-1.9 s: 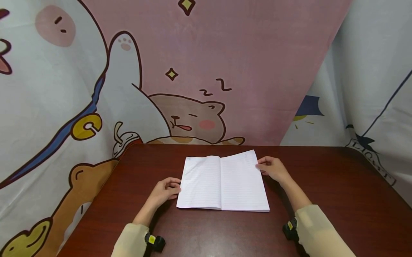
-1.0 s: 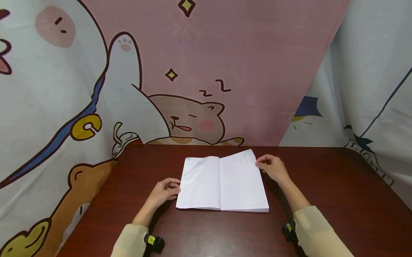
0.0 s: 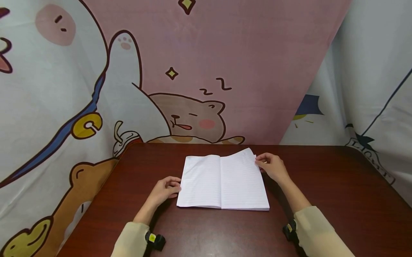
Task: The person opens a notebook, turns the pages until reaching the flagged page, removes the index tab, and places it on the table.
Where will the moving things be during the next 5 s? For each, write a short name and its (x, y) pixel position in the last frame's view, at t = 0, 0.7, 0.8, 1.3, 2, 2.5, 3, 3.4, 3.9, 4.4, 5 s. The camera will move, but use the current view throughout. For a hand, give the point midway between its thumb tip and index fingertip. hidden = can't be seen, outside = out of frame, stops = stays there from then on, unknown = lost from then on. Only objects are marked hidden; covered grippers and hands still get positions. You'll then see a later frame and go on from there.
right hand: (261, 161) (259, 158) (258, 158) (257, 159) (255, 159) (251, 161) (246, 163) (242, 168) (238, 170) (233, 174) (229, 176)

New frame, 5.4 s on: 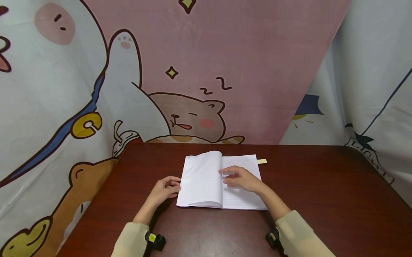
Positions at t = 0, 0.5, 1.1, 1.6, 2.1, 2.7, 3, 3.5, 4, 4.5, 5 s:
right hand: (226, 178) (224, 179) (223, 180) (224, 177) (234, 168) (246, 161) (255, 157) (262, 156) (263, 161) stops

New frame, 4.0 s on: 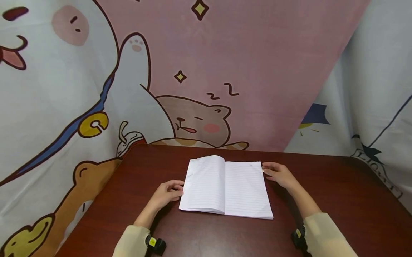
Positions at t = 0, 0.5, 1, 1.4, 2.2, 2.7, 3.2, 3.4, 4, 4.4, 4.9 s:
right hand: (268, 168) (267, 166) (265, 167) (264, 171) (265, 170) (265, 169) (264, 168) (263, 166) (261, 164) (258, 165) (255, 166)

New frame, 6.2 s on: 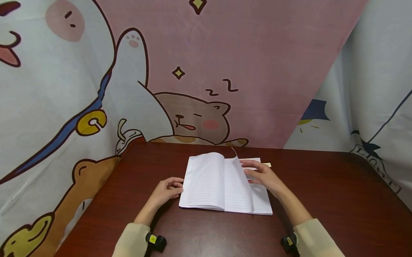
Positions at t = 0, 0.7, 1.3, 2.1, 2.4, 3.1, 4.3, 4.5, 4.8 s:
right hand: (247, 166) (241, 170) (235, 172) (230, 176) (229, 175) (225, 177) (232, 170) (236, 169) (243, 165)

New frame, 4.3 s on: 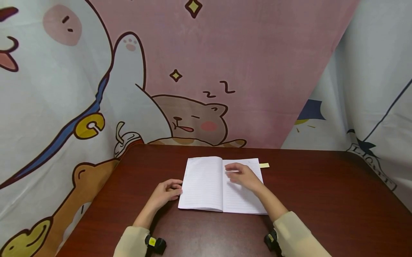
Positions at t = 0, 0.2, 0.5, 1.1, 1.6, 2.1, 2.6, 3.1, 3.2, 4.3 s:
right hand: (231, 171) (234, 169) (241, 166) (255, 160) (262, 160) (261, 163) (263, 163) (263, 163) (262, 164) (255, 160)

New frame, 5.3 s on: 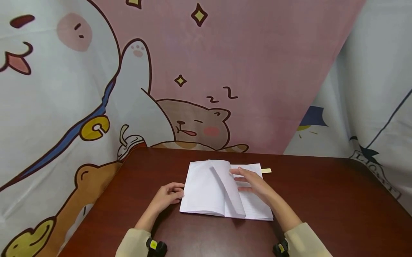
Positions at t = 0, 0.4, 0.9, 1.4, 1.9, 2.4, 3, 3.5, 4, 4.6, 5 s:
right hand: (239, 170) (234, 173) (228, 178) (223, 183) (232, 177) (258, 164) (266, 165) (266, 167) (266, 170) (266, 169) (265, 173)

